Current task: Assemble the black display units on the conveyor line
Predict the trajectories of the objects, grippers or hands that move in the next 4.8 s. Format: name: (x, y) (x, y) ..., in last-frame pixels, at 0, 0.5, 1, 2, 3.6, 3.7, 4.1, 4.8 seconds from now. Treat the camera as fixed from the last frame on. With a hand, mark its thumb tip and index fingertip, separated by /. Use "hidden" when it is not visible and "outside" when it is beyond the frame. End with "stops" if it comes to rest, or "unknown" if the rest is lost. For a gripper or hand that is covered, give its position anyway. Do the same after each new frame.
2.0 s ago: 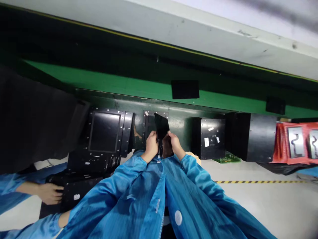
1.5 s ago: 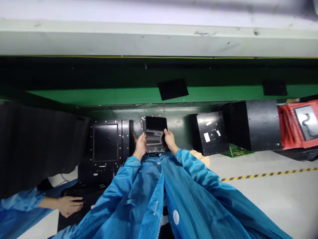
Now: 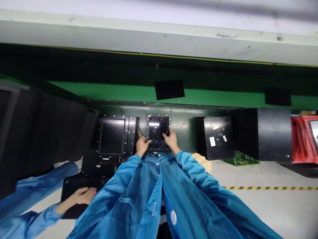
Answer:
black fixture cover plate: (112, 135) (112, 135) (112, 135) (114, 135) (162, 133) (159, 129) stops
black fixture cover plate: hidden hidden hidden hidden (122, 134) (122, 135) (132, 137) (103, 137)
left hand: (150, 141)/(147, 141) (152, 146)/(148, 138) (154, 139)/(149, 133) (111, 141)/(93, 140) (132, 134)/(129, 128) (113, 135)/(106, 132) (129, 138)/(117, 133) (96, 144)/(102, 141)

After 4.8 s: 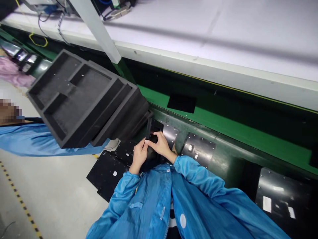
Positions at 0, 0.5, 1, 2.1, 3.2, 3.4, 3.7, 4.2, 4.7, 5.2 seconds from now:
glossy black display panel: (182, 103) (182, 103) (182, 103) (169, 100) (193, 161) (198, 164) (199, 165) (189, 163) (192, 155) (192, 157)
black fixture cover plate: (148, 137) (131, 145) (148, 143) (151, 143) stops
black slotted fixture base: (152, 139) (153, 145) (167, 149) (202, 157) (231, 167) (231, 167) (231, 167) (231, 167) (222, 170) (211, 162)
left hand: (147, 141)/(150, 140) (140, 144)/(139, 148) (142, 141)/(143, 144) (169, 100)/(164, 100) (190, 155)/(194, 161) unknown
right hand: (147, 139)/(152, 134) (138, 144)/(145, 140) (155, 144)/(162, 139) (210, 155)/(209, 162) (207, 160)/(208, 163) (210, 163)/(210, 165) (210, 161)/(210, 164) (207, 161)/(209, 159) (200, 172)/(207, 171) (197, 178)/(201, 179)

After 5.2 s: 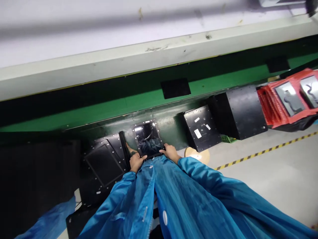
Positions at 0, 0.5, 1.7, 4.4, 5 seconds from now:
black fixture cover plate: (104, 165) (104, 165) hidden (205, 129) (207, 128)
left hand: (145, 156)/(142, 158) (137, 131)/(132, 128) unknown
right hand: (160, 151)/(163, 148) (154, 127)/(157, 121) (129, 150)/(128, 150) (213, 126)/(221, 123) (121, 148)/(125, 146)

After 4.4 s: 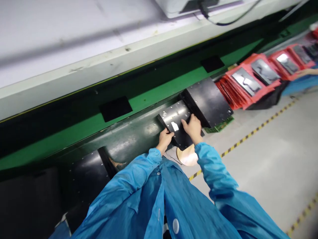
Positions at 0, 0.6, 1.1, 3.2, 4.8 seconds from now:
glossy black display panel: (116, 109) (116, 109) (116, 109) hidden (135, 139)
black fixture cover plate: (89, 174) (93, 170) (109, 158) (81, 178) (81, 178)
black slotted fixture base: hidden hidden (119, 150) (130, 142) (131, 144)
left hand: (176, 134)/(174, 130) (97, 168)/(83, 175) (115, 158)/(116, 148) unknown
right hand: (184, 120)/(192, 116) (101, 162)/(106, 159) (110, 153)/(115, 149) (134, 137)/(134, 137) (132, 133)/(133, 128)

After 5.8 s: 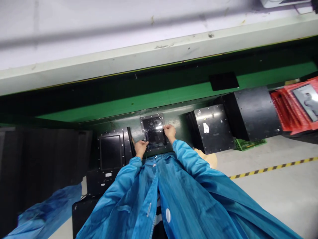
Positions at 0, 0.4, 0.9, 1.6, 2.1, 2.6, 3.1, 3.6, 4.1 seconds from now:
left hand: (148, 142)/(147, 144) (150, 148)/(145, 149) (150, 148)/(146, 150) (149, 149)/(145, 151) (147, 125)/(143, 120) (147, 126)/(143, 121) (146, 124)/(143, 122) (145, 124)/(143, 123) (138, 124)/(138, 123)
right hand: (164, 128)/(164, 128) (166, 146)/(169, 143) (167, 145)/(169, 145) (167, 143)/(169, 143) (160, 123)/(161, 119) (161, 122)/(163, 121) (161, 120)/(162, 116) (160, 120)/(162, 118) (163, 118)/(163, 118)

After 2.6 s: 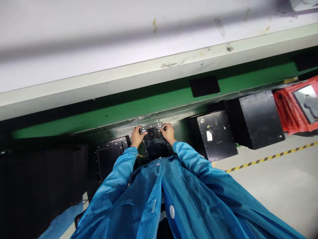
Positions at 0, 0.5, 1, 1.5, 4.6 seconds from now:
black fixture cover plate: (109, 161) (109, 161) (109, 161) (109, 161) (213, 138)
left hand: (146, 133)/(141, 128) (145, 131)/(142, 129) (144, 131)/(142, 130) (137, 133)/(136, 132) (203, 148)/(204, 140)
right hand: (161, 128)/(162, 127) (160, 126)/(161, 122) (160, 126)/(161, 123) (163, 124)/(163, 124) (220, 129)/(227, 130)

